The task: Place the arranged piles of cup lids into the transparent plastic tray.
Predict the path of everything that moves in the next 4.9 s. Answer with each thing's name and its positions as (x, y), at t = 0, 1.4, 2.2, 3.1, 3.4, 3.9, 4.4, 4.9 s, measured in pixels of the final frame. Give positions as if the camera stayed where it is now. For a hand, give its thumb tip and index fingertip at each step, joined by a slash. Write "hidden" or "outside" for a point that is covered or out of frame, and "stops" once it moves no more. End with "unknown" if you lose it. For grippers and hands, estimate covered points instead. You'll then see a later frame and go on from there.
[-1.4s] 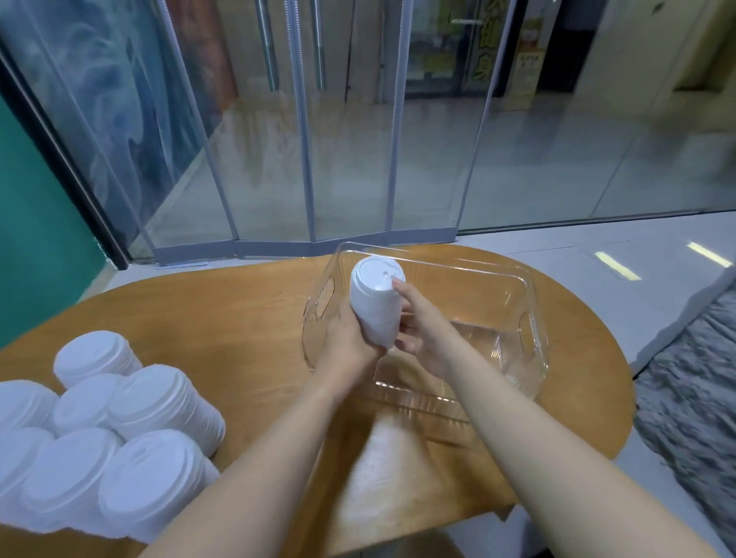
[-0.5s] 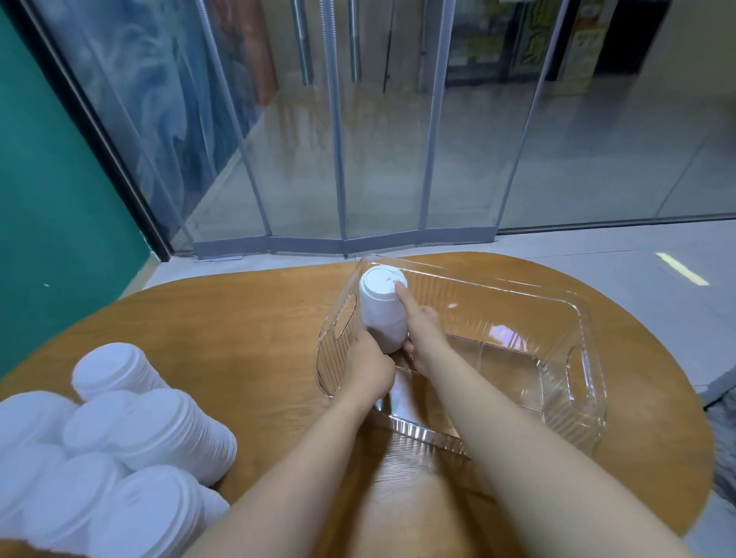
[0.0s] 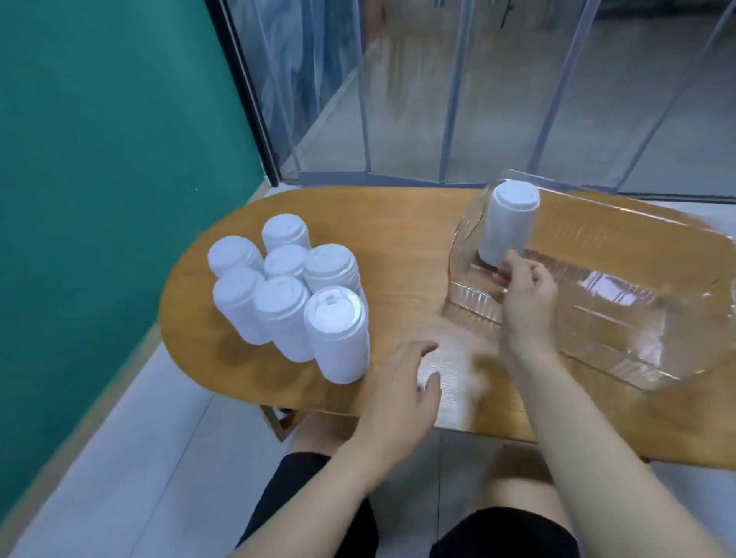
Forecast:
stack of white cup lids: (338, 334) (359, 326) (557, 225) (555, 248) (554, 247) (562, 237) (569, 233) (569, 233)
stack of white cup lids: (333, 270) (333, 270) (333, 270) (333, 270) (333, 270) (333, 270) (333, 270) (334, 288)
left hand: (431, 373)/(437, 347) (369, 373)/(341, 343) (547, 281)/(547, 252) (538, 273)/(547, 255) (540, 273)/(544, 266) (509, 276)/(509, 269) (332, 390)/(337, 381) (315, 365)/(275, 348)
right hand: (507, 252)/(501, 266) (366, 311)/(357, 317) (614, 181)/(569, 221) (594, 206)/(568, 232) (593, 206)/(575, 221) (583, 207)/(579, 223) (380, 317)/(382, 309) (324, 336)/(350, 298)

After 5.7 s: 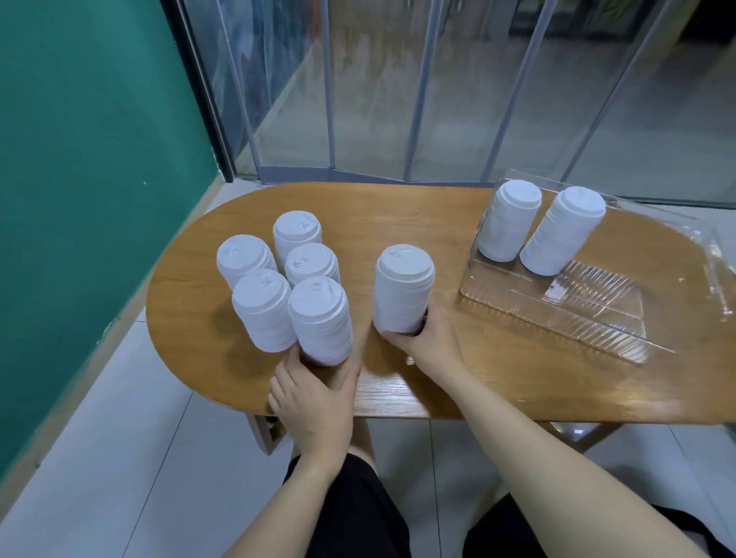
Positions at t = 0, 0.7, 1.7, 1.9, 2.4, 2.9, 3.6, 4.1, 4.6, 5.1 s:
stack of white cup lids: (403, 289) (416, 304) (550, 211) (555, 208) (523, 221) (504, 235) stops
stack of white cup lids: (321, 320) (321, 320) (321, 320) (321, 320) (321, 320) (321, 320) (321, 320) (322, 318) (334, 317) (441, 281)
left hand: (358, 363)/(300, 354) (394, 362)/(403, 325) (512, 272)/(528, 241) (522, 263)/(535, 236) (507, 263)/(511, 242) (489, 277)/(514, 252) (340, 393)/(342, 369) (302, 381)/(316, 343) (321, 364)/(328, 341) (425, 337)/(433, 296)
right hand: (382, 335)/(405, 303) (395, 344)/(420, 320) (517, 266)/(547, 234) (518, 258)/(540, 228) (500, 268)/(515, 240) (486, 275)/(497, 257) (386, 358)/(394, 320) (308, 365)/(332, 335) (325, 363)/(339, 322) (429, 327)/(448, 294)

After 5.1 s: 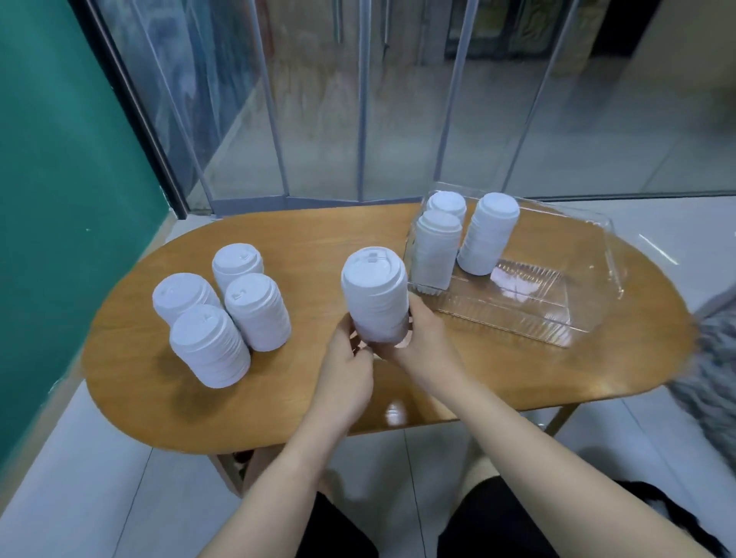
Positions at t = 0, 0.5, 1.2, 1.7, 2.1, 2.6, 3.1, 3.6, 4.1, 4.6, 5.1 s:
stack of white cup lids: (376, 295) (495, 236) (480, 254) stops
stack of white cup lids: (210, 345) (210, 345) (210, 345) (210, 345) (210, 345) (210, 345) (215, 342) (217, 345) (224, 361) (303, 311) (524, 248)
left hand: (364, 351)/(367, 310) (476, 278)/(489, 259) (472, 289)/(480, 280) (455, 294)/(465, 293) (378, 327)/(373, 309) (228, 413)/(225, 396) (240, 377)/(198, 359) (249, 370)/(210, 361) (245, 394)/(226, 376) (326, 351)/(310, 328) (530, 303)/(520, 271)
right hand: (367, 340)/(381, 307) (478, 276)/(497, 249) (473, 288)/(477, 265) (472, 292)/(485, 272) (429, 304)/(445, 287) (254, 396)/(261, 369) (244, 382)/(253, 372) (255, 377)/(251, 360) (242, 395)/(244, 368) (309, 355)/(319, 321) (494, 289)/(521, 254)

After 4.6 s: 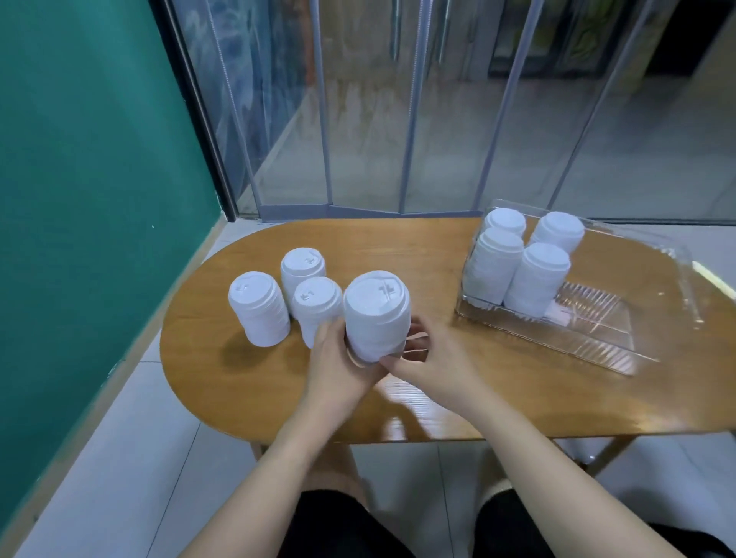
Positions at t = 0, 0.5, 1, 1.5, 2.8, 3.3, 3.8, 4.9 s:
stack of white cup lids: (376, 315) (594, 272) (602, 288) (601, 278) (593, 265) stops
stack of white cup lids: (317, 308) (317, 308) (317, 308) (317, 308) (317, 308) (324, 311) (338, 312) (597, 275)
left hand: (395, 356)/(380, 333) (605, 325)/(597, 293) (591, 317)/(585, 294) (575, 320)/(569, 314) (358, 384)/(362, 383) (313, 376)/(313, 367) (312, 383)/(311, 370) (519, 343)/(527, 302)
right hand: (379, 358)/(390, 327) (567, 309)/(596, 275) (579, 307)/(604, 292) (579, 291)/(612, 283) (375, 360)/(387, 327) (309, 351)/(338, 310) (320, 349)/(342, 321) (565, 307)/(598, 283)

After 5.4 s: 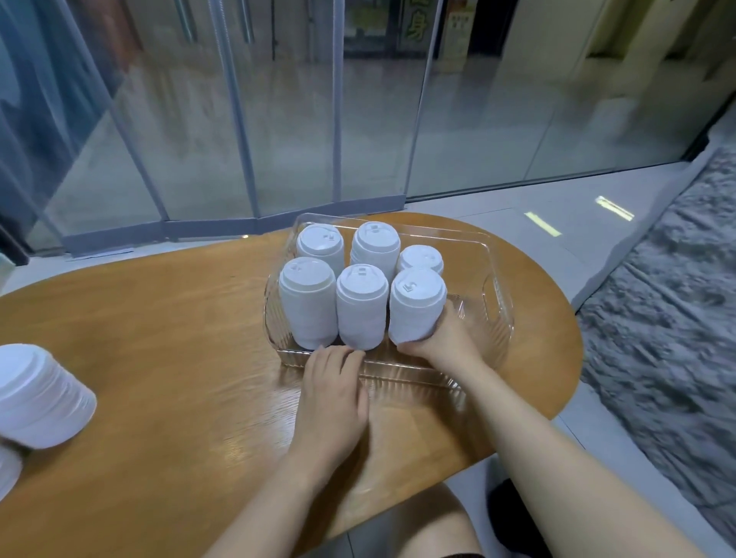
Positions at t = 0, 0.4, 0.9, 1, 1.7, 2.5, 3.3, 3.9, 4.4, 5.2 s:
stack of white cup lids: (416, 307) (413, 319) (413, 326) (413, 327) (408, 322) (412, 330) stops
stack of white cup lids: (40, 396) (40, 396) (40, 396) (40, 396) (40, 396) (40, 396) (30, 395) (127, 379) (336, 268) (430, 258)
left hand: (354, 389)/(360, 358) (351, 393)/(360, 361) (341, 401)/(345, 358) (329, 413)/(332, 369) (328, 427)/(331, 384) (79, 548)/(83, 508) (90, 516)/(90, 479) (127, 496)/(126, 464) (299, 373)/(298, 330) (396, 337)/(417, 305)
right hand: (392, 350)/(415, 313) (396, 355)/(407, 310) (405, 340)/(451, 292) (405, 339)/(441, 291) (403, 325)/(420, 304) (96, 482)/(130, 398) (20, 460)/(49, 404) (126, 445)/(134, 390) (318, 337)/(344, 286) (404, 306)/(433, 267)

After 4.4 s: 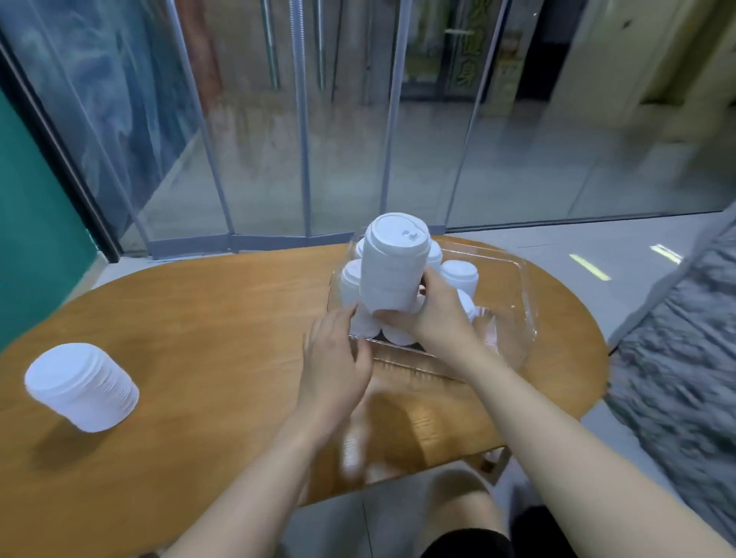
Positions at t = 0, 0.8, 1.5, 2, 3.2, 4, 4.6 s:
stack of white cup lids: (393, 262) (468, 265) (461, 269) stops
stack of white cup lids: (83, 387) (83, 387) (83, 387) (83, 387) (83, 387) (83, 387) (106, 380)
left hand: (357, 341)/(358, 309) (435, 326)/(455, 302) (437, 329)/(443, 296) (442, 331)/(443, 298) (422, 341)/(422, 316) (95, 503)/(103, 479) (62, 456)/(58, 417)
right hand: (375, 313)/(398, 277) (444, 301)/(470, 274) (439, 304)/(466, 276) (440, 308)/(465, 280) (452, 325)/(488, 288) (122, 455)/(155, 405) (85, 429)/(120, 383)

